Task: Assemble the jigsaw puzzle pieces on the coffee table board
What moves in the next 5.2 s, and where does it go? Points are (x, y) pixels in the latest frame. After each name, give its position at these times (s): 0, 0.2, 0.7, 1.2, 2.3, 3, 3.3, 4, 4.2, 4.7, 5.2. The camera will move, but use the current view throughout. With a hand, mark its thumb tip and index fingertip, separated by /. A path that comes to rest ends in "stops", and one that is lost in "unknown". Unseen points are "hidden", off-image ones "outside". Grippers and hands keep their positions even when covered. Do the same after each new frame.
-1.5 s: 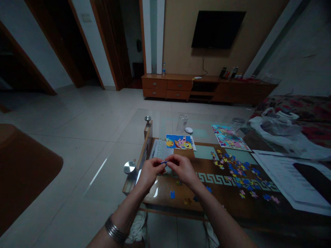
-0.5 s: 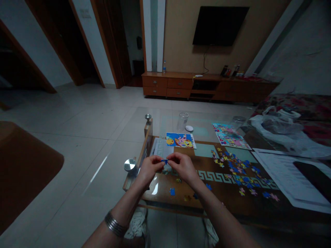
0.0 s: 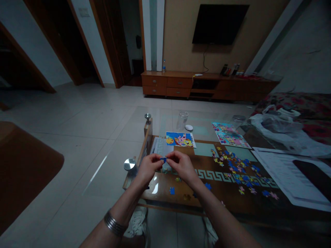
right hand: (167, 160)/(166, 159) (167, 160)/(166, 159) (167, 162)/(166, 161) (167, 164)/(166, 163) (167, 164)/(167, 163) (166, 165)/(166, 163) (167, 164)/(167, 162) (170, 156)/(169, 156) (171, 156)/(169, 153) (172, 160)/(170, 158) (177, 167)/(175, 167)

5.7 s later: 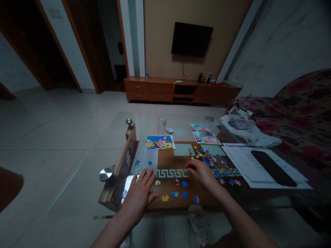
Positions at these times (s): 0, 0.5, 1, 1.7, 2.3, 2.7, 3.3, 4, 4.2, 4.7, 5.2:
red patterned puzzle piece: (177, 181) (177, 181) (177, 181) (177, 181) (177, 181) (177, 181) (177, 181) (176, 181) (173, 177) (157, 165) (147, 160)
left hand: (154, 195)/(158, 176) (134, 173)/(136, 169) (122, 169)/(124, 169) (120, 171)/(122, 170) (121, 173)/(123, 173) (123, 173)/(124, 174) (124, 174)/(125, 174) (127, 174)/(130, 175) (128, 174)/(131, 175) (131, 171)/(135, 170) (134, 172)/(139, 169)
right hand: (190, 169)/(186, 169) (201, 178)/(197, 180) (202, 198)/(200, 195) (199, 187)/(199, 190) (195, 179)/(195, 182) (195, 180)/(194, 182) (191, 181)/(187, 182) (180, 181)/(176, 182) (180, 181)/(173, 181) (159, 165)/(158, 166) (147, 160)/(144, 158)

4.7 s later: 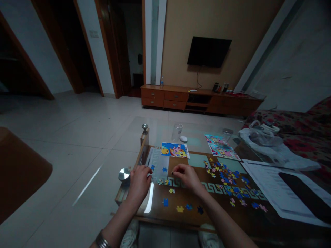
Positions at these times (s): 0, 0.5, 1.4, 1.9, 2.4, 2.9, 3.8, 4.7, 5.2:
red patterned puzzle piece: (173, 173) (162, 167) (160, 168) (159, 169) (159, 169) (159, 169) (163, 166) (157, 166) (156, 167)
left hand: (149, 176)/(152, 175) (151, 177)/(155, 174) (151, 178)/(155, 176) (151, 178)/(155, 176) (151, 178)/(155, 176) (151, 178)/(155, 176) (161, 181)/(163, 177) (153, 179)/(157, 173) (154, 180)/(157, 173)
right hand: (175, 173)/(173, 174) (163, 167)/(160, 164) (161, 168)/(159, 168) (161, 169)/(158, 169) (162, 168)/(159, 169) (162, 168)/(159, 168) (166, 170)/(163, 167) (159, 167)/(157, 167) (158, 167)/(157, 166)

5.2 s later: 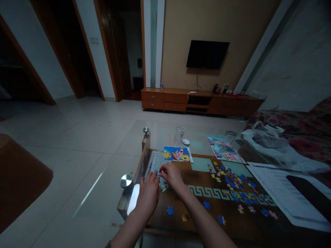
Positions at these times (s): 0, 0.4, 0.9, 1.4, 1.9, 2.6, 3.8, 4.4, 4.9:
left hand: (157, 187)/(160, 179) (157, 186)/(160, 179) (157, 187)/(160, 179) (158, 187)/(161, 179) (158, 185)/(163, 177) (155, 183)/(161, 180) (153, 184)/(159, 182) (161, 189)/(165, 186) (160, 191)/(164, 189)
right hand: (161, 173)/(160, 172) (161, 174)/(160, 172) (162, 174)/(161, 174) (167, 173)/(163, 170) (167, 175)/(165, 173) (172, 172)/(169, 171) (172, 173)/(169, 173) (169, 176)/(166, 172) (170, 178)/(169, 174)

